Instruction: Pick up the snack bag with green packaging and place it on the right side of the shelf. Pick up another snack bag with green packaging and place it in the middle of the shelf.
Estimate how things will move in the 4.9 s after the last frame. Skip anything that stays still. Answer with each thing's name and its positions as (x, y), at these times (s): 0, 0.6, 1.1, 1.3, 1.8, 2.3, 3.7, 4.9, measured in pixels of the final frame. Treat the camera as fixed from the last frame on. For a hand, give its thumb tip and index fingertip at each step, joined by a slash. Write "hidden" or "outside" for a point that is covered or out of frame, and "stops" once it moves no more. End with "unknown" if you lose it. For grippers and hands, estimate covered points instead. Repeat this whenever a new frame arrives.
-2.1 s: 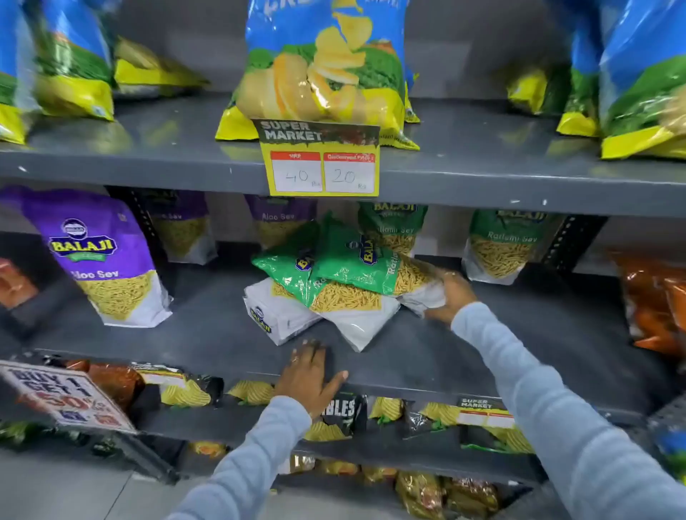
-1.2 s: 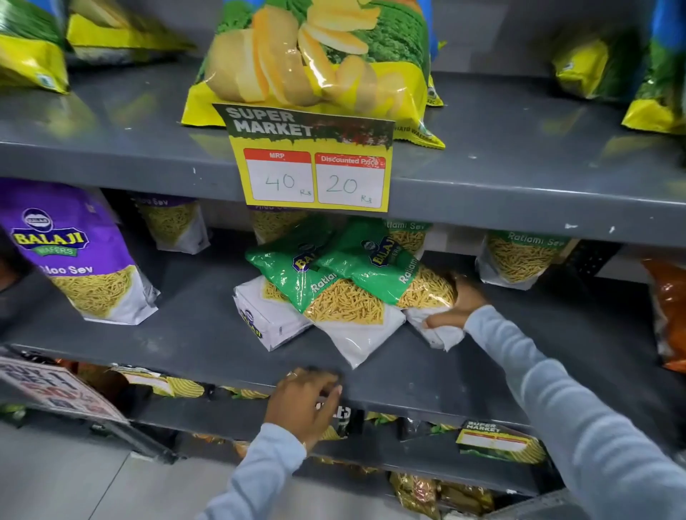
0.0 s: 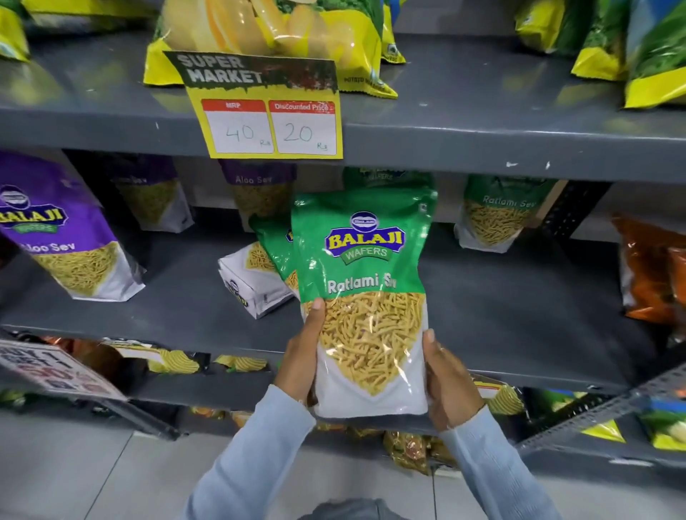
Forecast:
green Balaji Ratlami Sev bag: (364, 300) (376, 292) (518, 271) (533, 273) (551, 273) (551, 287) stops
green Balaji Ratlami Sev bag: (281, 257) (281, 257) (281, 257) (281, 257) (281, 257) (281, 257) (323, 275) (382, 258)
left hand: (318, 299)/(332, 309) (387, 377)/(369, 319) (511, 346)/(483, 296) (533, 345)/(506, 299) (539, 345)/(512, 294) (474, 359)/(476, 321) (286, 352)/(294, 316) (357, 305)/(350, 279)
right hand: (425, 339)/(390, 327) (431, 332)/(416, 330) (531, 317)/(535, 296) (550, 310)/(559, 297) (571, 325)/(562, 317) (506, 360)/(502, 350) (355, 328)/(351, 319) (401, 305)/(408, 285)

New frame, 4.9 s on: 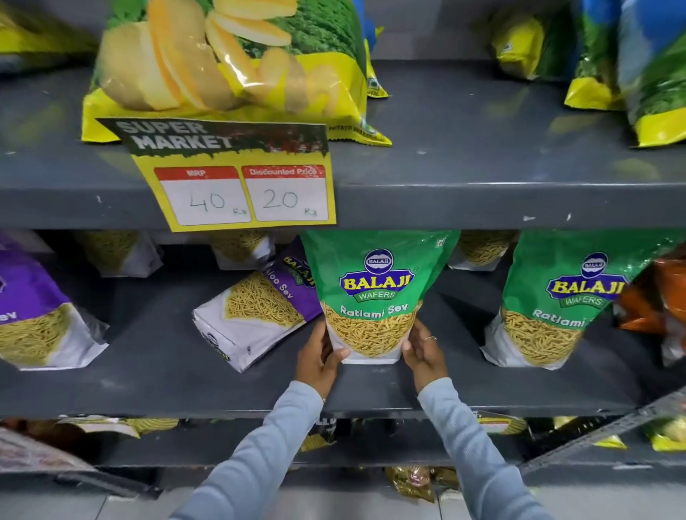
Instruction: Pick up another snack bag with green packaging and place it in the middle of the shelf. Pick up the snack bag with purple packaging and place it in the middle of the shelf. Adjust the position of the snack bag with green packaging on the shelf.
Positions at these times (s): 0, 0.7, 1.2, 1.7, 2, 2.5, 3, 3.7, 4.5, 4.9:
purple Balaji Aloo Sev bag: (266, 303) (266, 303) (262, 303) (238, 307) (190, 318) (135, 334) (193, 293) (194, 300) (179, 297) (179, 297)
left hand: (352, 350)/(341, 319) (346, 357)/(325, 321) (223, 296)/(211, 303) (207, 336)/(213, 332) (163, 383)/(173, 359) (118, 449)/(148, 381) (183, 365)/(186, 326) (189, 366)/(175, 335) (189, 364)/(144, 322) (316, 395)/(281, 353)
right hand: (398, 343)/(403, 319) (406, 379)/(415, 354) (264, 337)/(272, 351) (229, 360)/(246, 350) (198, 396)/(229, 361) (184, 426)/(217, 371) (229, 359)/(245, 322) (219, 368)/(245, 339) (215, 389)/(263, 341) (388, 363)/(422, 341)

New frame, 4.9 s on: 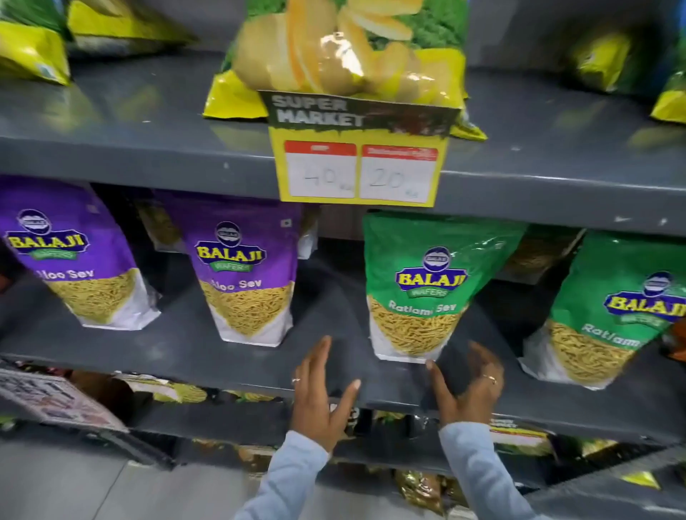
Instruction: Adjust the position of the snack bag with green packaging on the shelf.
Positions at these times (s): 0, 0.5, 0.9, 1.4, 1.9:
green Balaji Ratlami Sev bag: (427, 289) (406, 291) stops
left hand: (357, 381)/(326, 337) (388, 358)/(364, 331) (388, 363)/(354, 317) (502, 417)/(495, 375) (526, 423)/(499, 366)
right hand: (428, 359)/(464, 343) (402, 358)/(425, 333) (405, 360)/(432, 331) (553, 370)/(643, 367) (533, 372)/(619, 356)

